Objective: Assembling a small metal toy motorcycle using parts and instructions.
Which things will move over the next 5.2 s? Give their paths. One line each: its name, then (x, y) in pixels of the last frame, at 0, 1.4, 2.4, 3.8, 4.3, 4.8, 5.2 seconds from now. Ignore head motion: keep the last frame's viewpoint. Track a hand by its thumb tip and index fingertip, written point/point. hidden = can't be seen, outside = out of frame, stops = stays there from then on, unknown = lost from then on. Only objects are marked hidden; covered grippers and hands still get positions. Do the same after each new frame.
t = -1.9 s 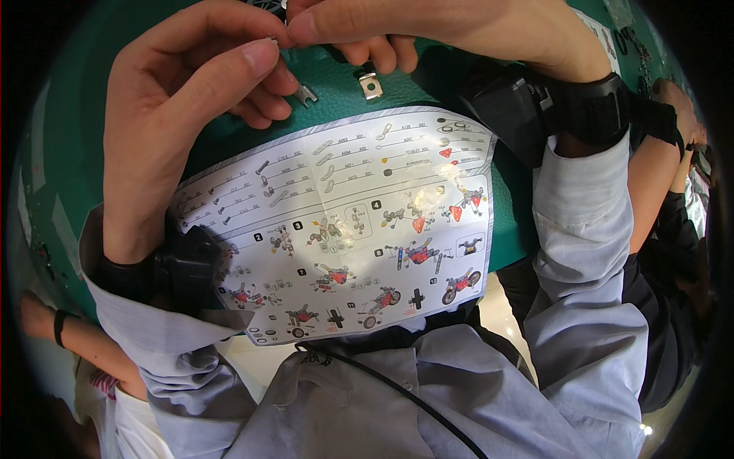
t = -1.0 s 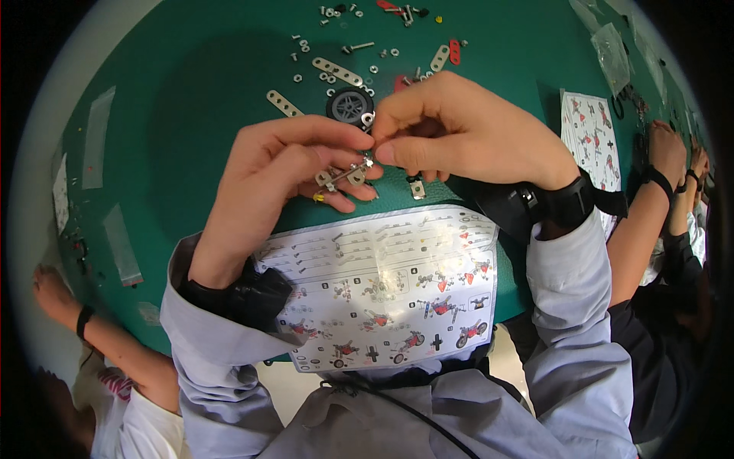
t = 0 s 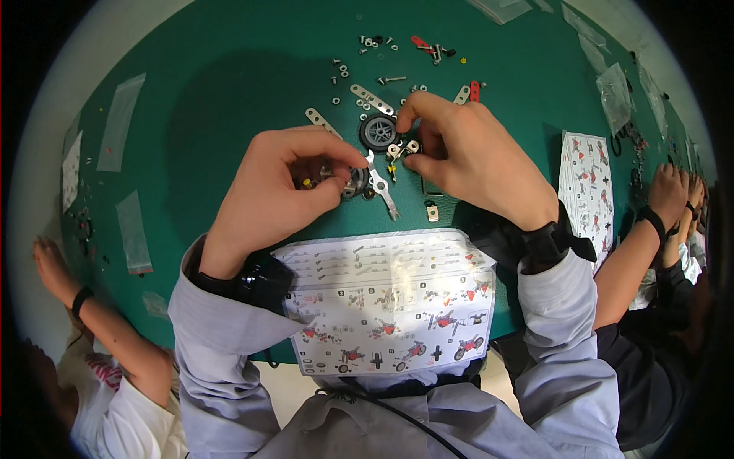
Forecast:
metal bracket assembly with yellow cap: (322, 177) (392, 211) (356, 240) stops
metal bracket assembly with yellow cap: (398, 155) (405, 178) (394, 177) (395, 154) (398, 165) (408, 168) (381, 150)
left hand: (332, 186)/(357, 168) (389, 194)/(393, 154) (370, 170)/(372, 153) (389, 181)/(364, 152) (405, 200)/(396, 163) (389, 168)/(395, 154) (378, 146)/(379, 138)
right hand: (422, 159)/(418, 142) (426, 193)/(442, 184) (405, 184)/(417, 176) (422, 151)/(417, 132) (416, 150)/(410, 136) (420, 146)/(411, 121) (480, 155)/(479, 142)

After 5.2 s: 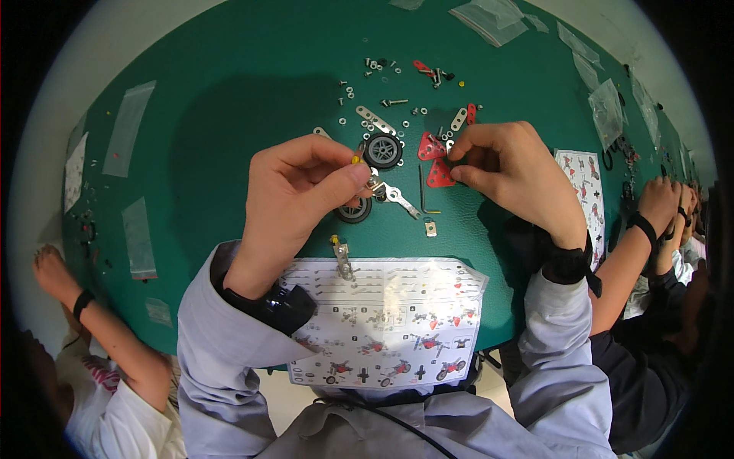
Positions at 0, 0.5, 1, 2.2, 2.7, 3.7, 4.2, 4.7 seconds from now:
metal bracket assembly with yellow cap: (366, 174) (360, 173) (359, 172) (361, 174) (353, 173) (349, 170) (345, 172) (331, 152)
red triangular plate: (430, 147) (430, 147) (430, 147) (430, 147) (430, 147) (427, 153) (425, 170) (436, 167)
small black plastic spacer: (448, 134) (448, 134) (433, 132) (482, 178) (483, 179) hidden hidden hidden
left hand: (362, 172)/(364, 163) (357, 169)/(356, 162) (354, 167)/(354, 162) (350, 165)/(353, 166) (342, 158)/(350, 158) (339, 152)/(349, 160) (335, 154)/(345, 158) (313, 140)/(339, 140)
right hand: (464, 176)/(464, 164) (490, 165)/(486, 149) (443, 140)/(433, 126) (484, 170)/(481, 162) (542, 108)/(523, 99) (436, 161)/(435, 137) (428, 177)/(445, 168) (444, 171)/(443, 170)

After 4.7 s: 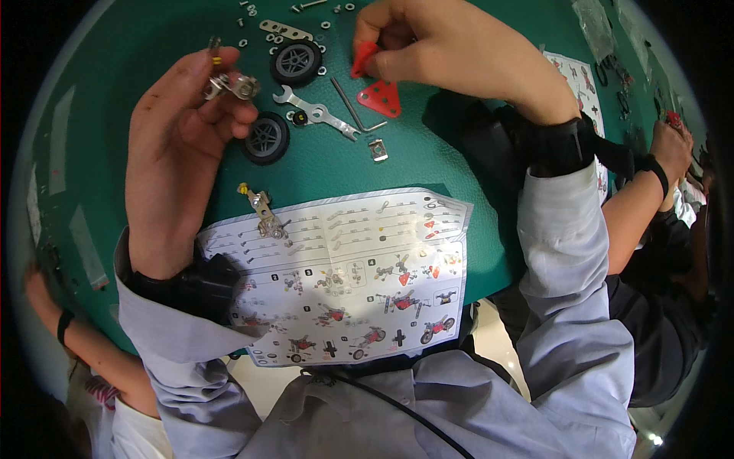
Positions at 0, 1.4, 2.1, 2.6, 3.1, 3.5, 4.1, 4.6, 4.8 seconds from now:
metal bracket assembly with yellow cap: (226, 79) (287, 105) (273, 80) (266, 65) (278, 64) (248, 95) (244, 166) (247, 175) (240, 151)
red triangular plate: (365, 59) (275, 123) (244, 112) (252, 93) (259, 82) (257, 109) (249, 107) (274, 56) (274, 57)
left hand: (194, 71)/(238, 64) (252, 93)/(269, 69) (248, 116)/(219, 93) (227, 114)/(215, 85) (227, 138)/(230, 50) (252, 115)/(263, 49) (230, 70)/(268, 62) (231, 188)/(245, 160) (226, 166)/(233, 140)
right hand: (387, 71)/(387, 73) (315, 124)/(347, 117) (286, 105)/(290, 103) (288, 91)/(290, 86) (296, 80)/(294, 78) (291, 96)/(286, 105) (285, 98)/(296, 100) (309, 54)/(315, 60) (306, 56)/(312, 62)

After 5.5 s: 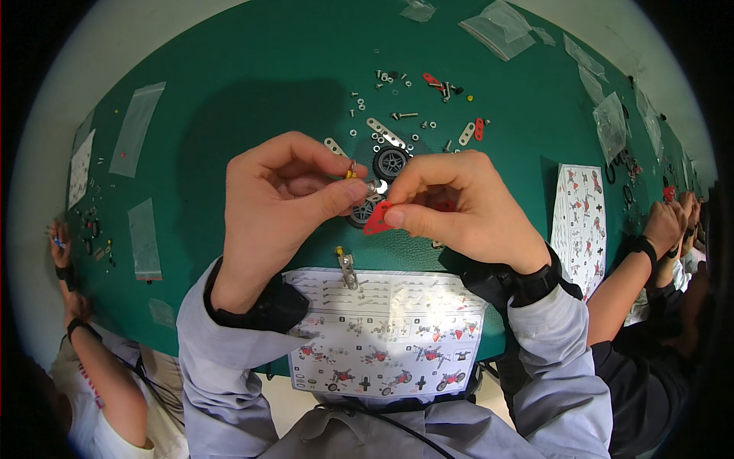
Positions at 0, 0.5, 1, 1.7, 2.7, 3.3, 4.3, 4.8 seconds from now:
metal bracket assembly with yellow cap: (365, 182) (363, 173) (369, 174) (380, 180) (374, 179) (355, 165) (394, 205) (395, 210)
red triangular plate: (380, 218) (381, 198) (380, 199) (385, 202) (402, 202) (405, 203) (406, 220) (407, 228)
left hand: (354, 186)/(342, 171) (353, 182)/(352, 153) (359, 179)/(362, 152) (367, 194)/(370, 153) (350, 173)/(368, 177) (323, 152)/(349, 164) (362, 185)/(388, 195) (371, 194)/(378, 181)
right hand: (394, 217)/(397, 213) (395, 195)/(398, 198) (393, 194)/(401, 191) (397, 192)/(397, 171) (413, 186)/(396, 180) (418, 188)/(402, 182) (415, 220)/(406, 195) (418, 212)/(412, 201)

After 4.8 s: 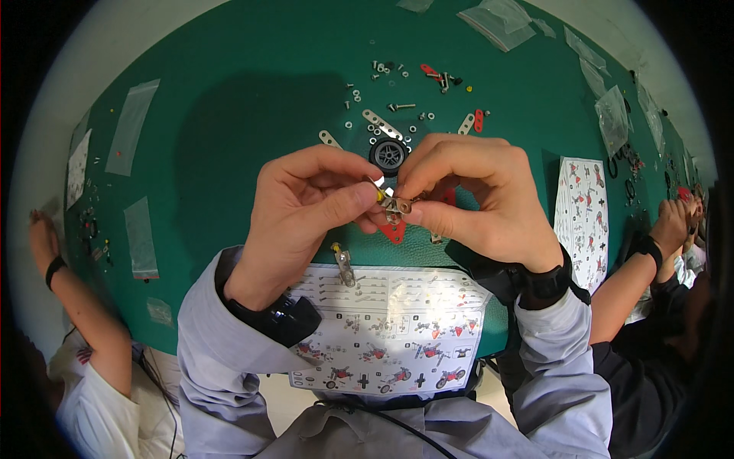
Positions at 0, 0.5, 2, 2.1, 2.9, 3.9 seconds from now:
metal bracket assembly with yellow cap: (391, 204) (365, 166) (375, 187) (375, 187) (371, 171) (373, 180)
small flat metal wrench: hidden (400, 201) (412, 188) (419, 182) (429, 177) (416, 187)
left hand: (366, 188)/(375, 174) (338, 150)/(351, 155) (338, 150)/(369, 165) (340, 150)/(370, 166) (336, 142)/(362, 165) (360, 183)/(363, 169)
right hand: (416, 207)/(409, 195) (432, 178)/(426, 167) (439, 205)/(445, 194) (442, 201)/(448, 191) (458, 189)/(449, 170) (439, 194)/(429, 183)

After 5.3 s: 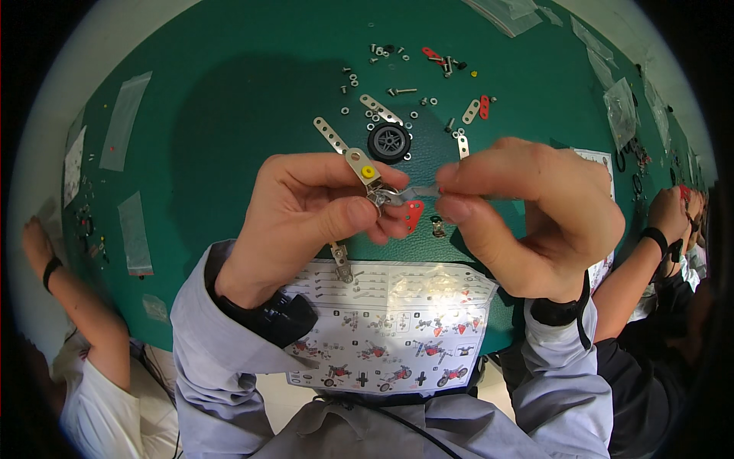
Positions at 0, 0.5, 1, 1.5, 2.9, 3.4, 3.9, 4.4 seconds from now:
metal bracket assembly with yellow cap: (373, 182) (379, 173) (371, 173) (362, 171) (352, 189) (349, 191) (342, 196) (356, 183)
small flat metal wrench: (430, 190) (419, 192) (405, 191) (399, 189) (401, 211) (401, 216) (398, 223) (403, 198)
left hand: (368, 208)/(392, 176) (363, 185)/(402, 171) (353, 168)/(390, 181) (343, 165)/(383, 171) (343, 198)/(368, 186) (336, 208)/(369, 183) (333, 224)/(364, 187) (348, 202)/(366, 179)
right hand: (460, 204)/(456, 180) (460, 198)/(448, 188) (458, 204)/(435, 197) (447, 202)/(421, 188) (445, 245)/(442, 207) (445, 238)/(441, 212) (427, 245)/(432, 225) (437, 216)/(438, 203)

